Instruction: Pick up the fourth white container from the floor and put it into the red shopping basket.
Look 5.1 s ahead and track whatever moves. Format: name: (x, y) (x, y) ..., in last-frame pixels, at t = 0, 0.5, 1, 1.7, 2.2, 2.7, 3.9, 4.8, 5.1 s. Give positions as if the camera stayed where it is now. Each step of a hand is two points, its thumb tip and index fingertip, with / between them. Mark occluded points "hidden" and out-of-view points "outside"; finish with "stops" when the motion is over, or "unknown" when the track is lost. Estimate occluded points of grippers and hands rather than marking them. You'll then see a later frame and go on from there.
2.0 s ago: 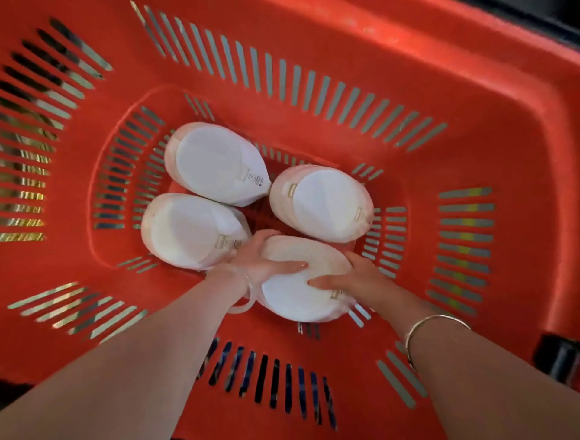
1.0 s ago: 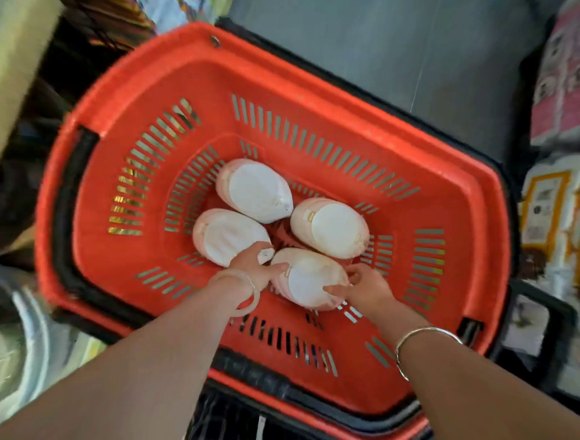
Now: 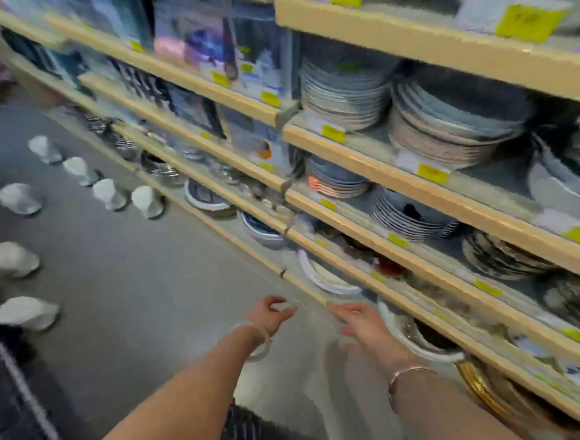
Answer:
white plastic container: (27, 313) (27, 313) (27, 313) (27, 313) (6, 325) (28, 315) (2, 241) (88, 190) (181, 211)
left hand: (296, 305)/(286, 299) (43, 257)/(46, 261) outside outside outside (8, 306)/outside outside (83, 175)/(99, 173) (183, 197)/(200, 191)
right hand: (325, 306)/(331, 310) (54, 235)/(78, 237) outside outside outside/(22, 312) (10, 305)/(32, 302) outside/(1, 232) (76, 176)/(92, 174) (173, 197)/(185, 199)

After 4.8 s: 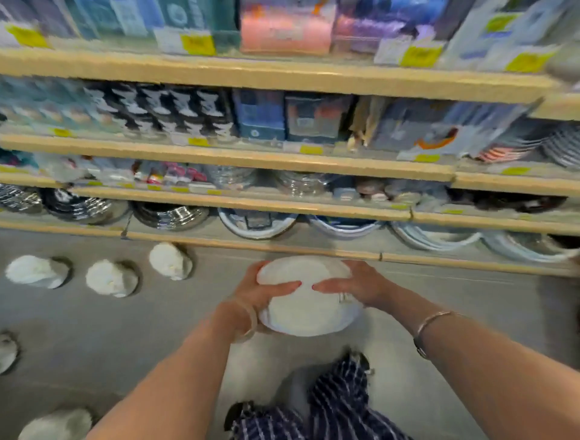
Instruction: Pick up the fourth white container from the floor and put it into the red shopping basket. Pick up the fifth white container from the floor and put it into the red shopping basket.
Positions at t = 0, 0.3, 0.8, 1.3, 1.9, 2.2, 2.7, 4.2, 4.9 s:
white plastic container: (308, 295) (498, 261) outside outside outside outside outside outside hidden
left hand: (299, 281)/(275, 260) (486, 245)/(442, 221) outside outside outside outside outside outside outside
right hand: (309, 289)/(311, 273) (506, 254)/(508, 247) outside outside outside outside outside outside outside

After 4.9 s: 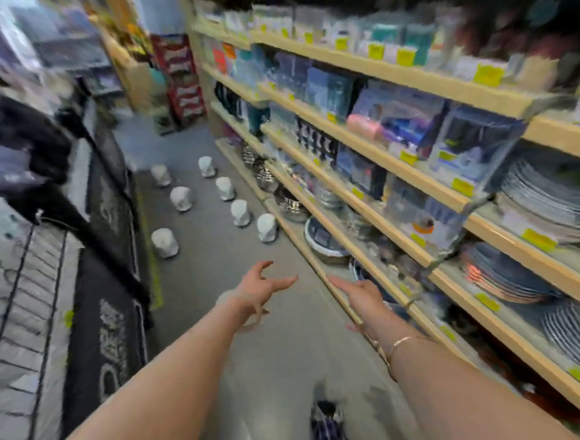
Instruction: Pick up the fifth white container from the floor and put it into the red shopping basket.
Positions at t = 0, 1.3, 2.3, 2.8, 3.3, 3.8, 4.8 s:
white plastic container: (266, 227) (266, 227) (266, 227) (266, 227) (261, 230) (254, 232) (250, 194)
left hand: (296, 274)/(275, 260) (206, 136)/(204, 139) (255, 188)/(256, 188) (265, 218)/(268, 213) (261, 224)/(267, 220) (255, 224)/(260, 223) (251, 179)/(265, 182)
right hand: (326, 276)/(342, 290) (218, 147)/(232, 161) (256, 191)/(262, 202) (261, 218)/(265, 229) (260, 223)/(266, 228) (254, 222)/(260, 230) (249, 181)/(251, 188)

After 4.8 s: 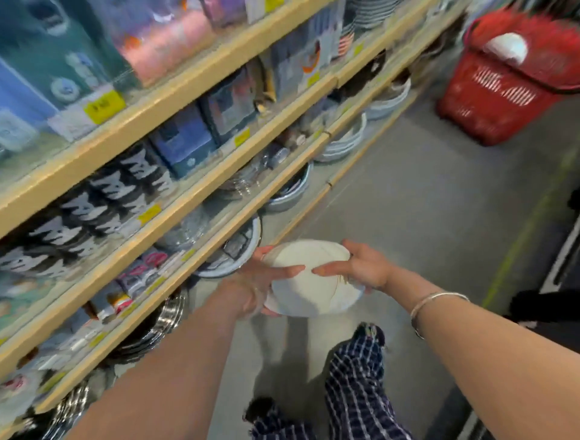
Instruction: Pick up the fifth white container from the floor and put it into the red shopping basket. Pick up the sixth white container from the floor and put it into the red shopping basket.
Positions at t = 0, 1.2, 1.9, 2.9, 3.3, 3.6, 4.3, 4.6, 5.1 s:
white plastic container: (314, 278) outside outside (503, 57) (499, 57) (501, 59) (522, 20) (522, 20) hidden
left hand: (304, 266)/(285, 247) outside outside (510, 45)/(499, 45) (508, 48)/(489, 49) (504, 49)/(489, 47) outside outside (499, 56)/(478, 84)
right hand: (312, 269)/(324, 262) outside outside (509, 49)/(509, 56) (510, 44)/(504, 58) (508, 53)/(510, 64) outside outside (484, 29)/(461, 46)

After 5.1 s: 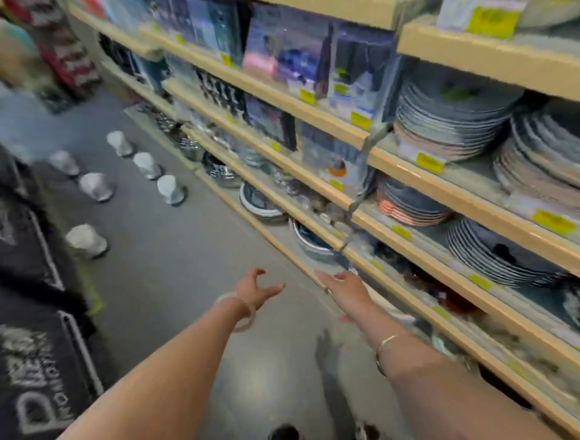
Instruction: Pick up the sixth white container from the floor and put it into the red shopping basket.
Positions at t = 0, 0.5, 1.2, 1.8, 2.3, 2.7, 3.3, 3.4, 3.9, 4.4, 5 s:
white plastic container: (169, 189) (169, 189) (169, 189) (169, 189) (169, 189) (169, 189) (174, 190) (174, 190) (166, 186) (143, 147) (130, 126)
left hand: (285, 284)/(265, 272) (179, 193)/(170, 200) (86, 118)/(82, 128) (100, 103)/(97, 110) (136, 141)/(136, 145) (162, 172)/(161, 171) (170, 180)/(174, 178) (171, 180)/(174, 179) (163, 176)/(165, 176) (142, 134)/(146, 134) (124, 104)/(142, 110)
right hand: (317, 267)/(332, 275) (210, 179)/(229, 187) (105, 117)/(118, 126) (116, 105)/(124, 112) (141, 147)/(150, 155) (161, 180)/(171, 190) (171, 182)/(179, 184) (171, 182)/(179, 186) (162, 173)/(169, 178) (138, 128)/(147, 143) (128, 109)/(133, 120)

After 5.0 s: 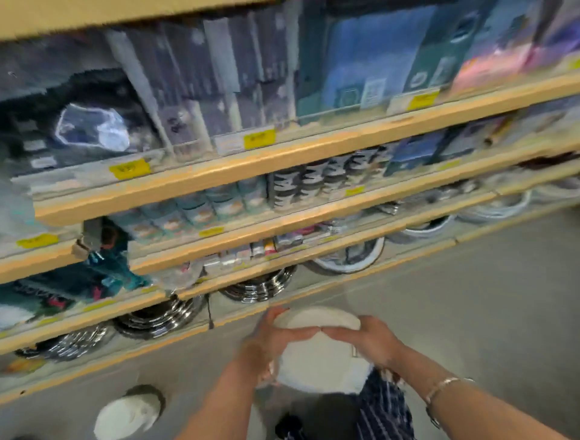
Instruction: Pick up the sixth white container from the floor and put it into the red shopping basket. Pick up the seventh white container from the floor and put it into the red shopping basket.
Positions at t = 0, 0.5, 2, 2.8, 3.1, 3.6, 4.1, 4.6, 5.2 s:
white plastic container: (321, 349) outside outside outside outside outside outside outside hidden
left hand: (323, 331)/(296, 308) outside outside outside outside outside outside outside outside
right hand: (322, 329)/(331, 335) outside outside outside outside outside outside outside outside

